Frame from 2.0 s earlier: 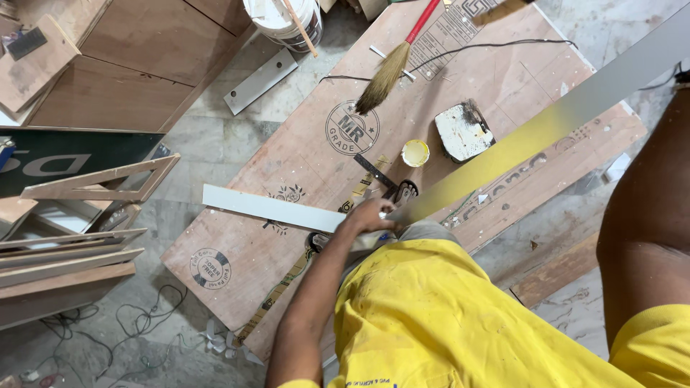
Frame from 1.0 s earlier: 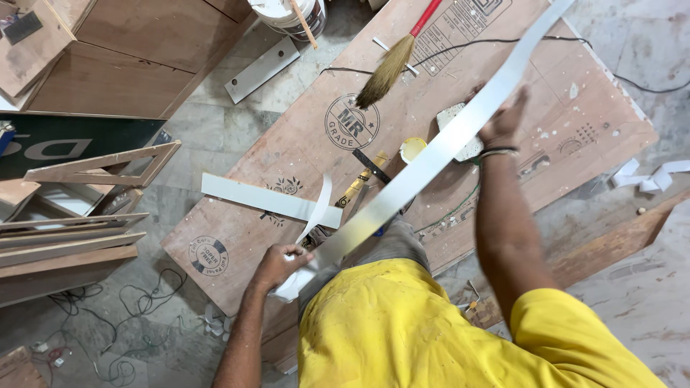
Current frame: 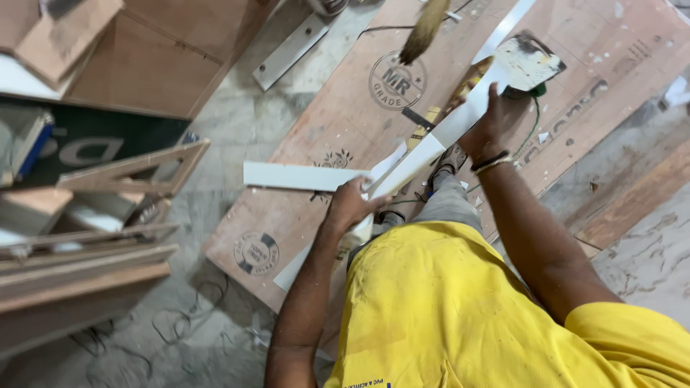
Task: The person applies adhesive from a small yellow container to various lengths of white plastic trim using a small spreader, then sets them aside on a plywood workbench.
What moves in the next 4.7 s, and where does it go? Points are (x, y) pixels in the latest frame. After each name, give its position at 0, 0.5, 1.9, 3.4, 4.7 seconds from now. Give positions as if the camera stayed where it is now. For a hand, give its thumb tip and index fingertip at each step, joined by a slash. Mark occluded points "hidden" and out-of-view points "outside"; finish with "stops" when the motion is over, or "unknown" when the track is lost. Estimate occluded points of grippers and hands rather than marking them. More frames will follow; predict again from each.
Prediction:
long white-grey plastic trim strip: (442, 135) (431, 120) (429, 118) (450, 99) (411, 125)
white peel-off backing ribbon: (361, 221) (343, 215) (324, 232) (338, 202) (278, 249)
left hand: (388, 199)/(369, 179) (307, 203)/(311, 191) (304, 206)/(294, 192) (411, 169)/(385, 139) (329, 238)/(305, 222)
right hand: (497, 81)/(468, 82) (481, 46)/(458, 53) (465, 57)/(453, 59) (472, 55)/(453, 55) (530, 0)/(500, 2)

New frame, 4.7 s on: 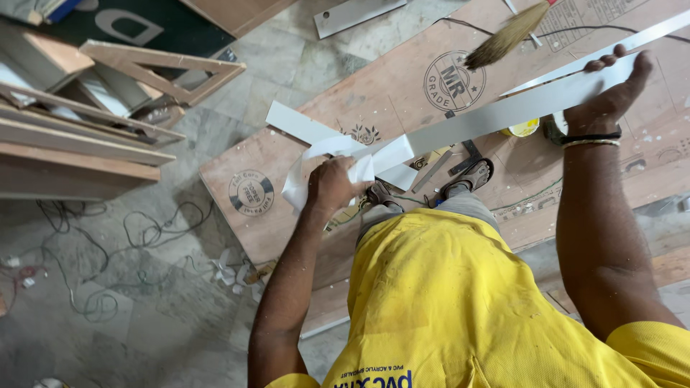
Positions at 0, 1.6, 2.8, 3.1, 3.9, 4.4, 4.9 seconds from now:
long white-grey plastic trim strip: (496, 116) (398, 142) (362, 200) (410, 180) (505, 170) (477, 157) (495, 173)
white peel-off backing ribbon: (323, 167) (292, 191) (347, 185) stops
left hand: (371, 182)/(355, 159) (291, 215)/(267, 213) (328, 238)/(321, 215) (277, 263)/(264, 236) (454, 212)/(452, 179) (364, 226)/(354, 195) (362, 236)/(338, 212)
right hand: (652, 58)/(622, 51) (490, 30)/(474, 36) (531, 112)/(500, 103) (567, 108)/(535, 102) (601, 134)/(573, 122) outside outside

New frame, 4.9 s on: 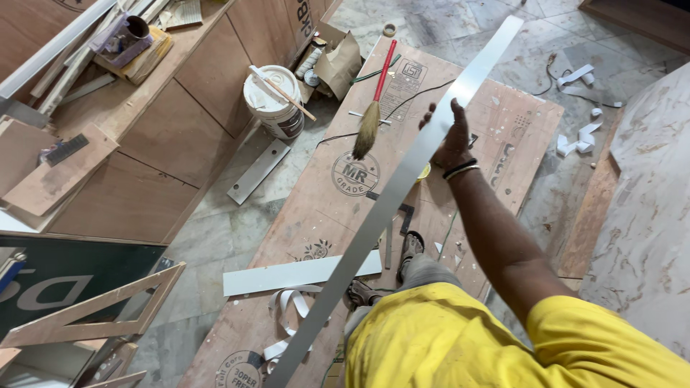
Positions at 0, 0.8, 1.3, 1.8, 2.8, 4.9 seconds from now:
long white-grey plastic trim strip: (372, 228) (382, 228) (406, 191) (468, 111) (447, 179) (362, 260)
left hand: (331, 355)/(298, 350) (404, 230)/(371, 206) (393, 239)/(373, 225) (400, 232)/(383, 219) (423, 237)/(406, 225) (346, 314)/(329, 313)
right hand: (455, 102)/(433, 108) (415, 150)/(407, 144) (457, 105)/(443, 104) (484, 68)/(468, 69) (468, 130)/(463, 128) (405, 167)/(405, 166)

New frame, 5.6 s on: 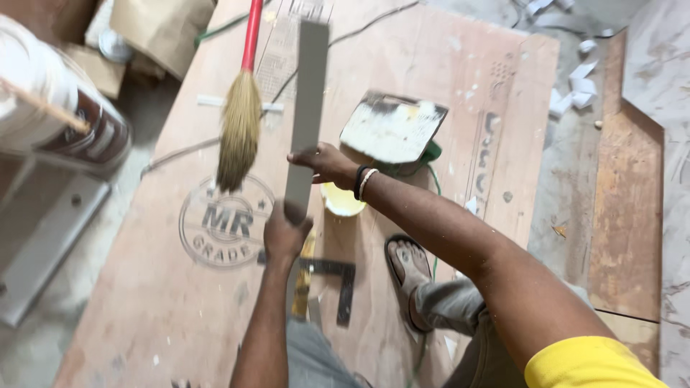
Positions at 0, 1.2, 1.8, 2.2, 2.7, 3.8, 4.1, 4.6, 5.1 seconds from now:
long white-grey plastic trim strip: (296, 199) (283, 207) (285, 219) (287, 220) (289, 220) (288, 220) (287, 219) (287, 221) (277, 226)
flat metal adhesive spreader: hidden hidden (333, 184) (340, 188) (339, 186) (355, 196) (360, 195) (355, 204) (360, 199)
left hand: (314, 219)/(294, 206) (296, 222)/(270, 202) (300, 227)/(275, 207) (300, 229)/(275, 207) (301, 230)/(278, 209) (303, 229)/(277, 207) (302, 228)/(276, 207) (300, 230)/(275, 208) (293, 229)/(269, 209)
right hand: (297, 157)/(300, 162) (313, 210)/(311, 188) (339, 180)/(341, 182) (341, 189)/(352, 185) (346, 183)/(352, 182) (376, 195)/(379, 194) (385, 202)/(386, 200) (383, 217)/(380, 218) (377, 216)/(380, 216)

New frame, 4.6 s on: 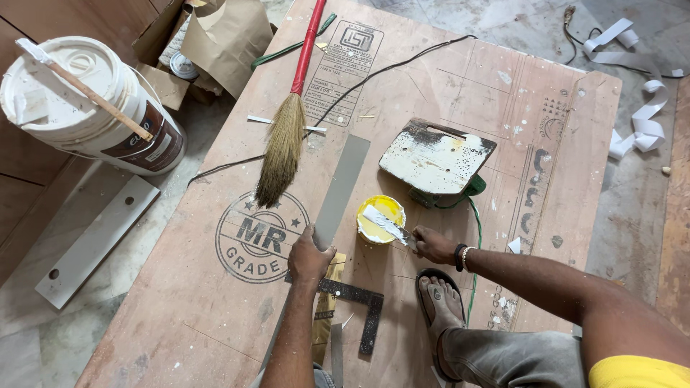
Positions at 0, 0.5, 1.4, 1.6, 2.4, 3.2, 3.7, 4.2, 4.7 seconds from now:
long white-grey plastic trim strip: (322, 239) (313, 244) (313, 247) (310, 249) (312, 251) (314, 245) (319, 245) (319, 240) (318, 238)
flat metal adhesive spreader: (390, 226) (396, 222) (393, 230) (399, 233) (410, 213) (375, 163) (378, 174) (384, 169) (374, 188)
right hand: (418, 242)/(415, 243) (412, 241)/(414, 240) (418, 243)/(414, 243) (421, 244)/(416, 246) (428, 221)/(419, 239) (399, 186)/(391, 164) (403, 193)/(396, 175) (406, 182)/(403, 196) (391, 192)/(393, 213)

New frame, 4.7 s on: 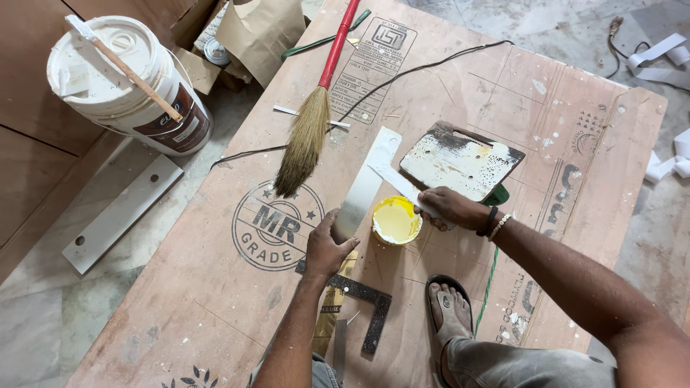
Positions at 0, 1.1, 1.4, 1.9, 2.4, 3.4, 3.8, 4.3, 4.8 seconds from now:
flat metal adhesive spreader: (404, 188) (419, 150) (434, 129) (426, 126) (407, 151) (429, 139) (422, 139) (391, 171) (405, 183)
right hand: (421, 194)/(420, 214) (447, 178)/(442, 154) (458, 165)/(459, 135) (456, 152)/(452, 129) (441, 171)/(431, 152) (451, 172)/(452, 145) (447, 175)/(444, 149) (417, 199)/(412, 179) (430, 210)/(426, 184)

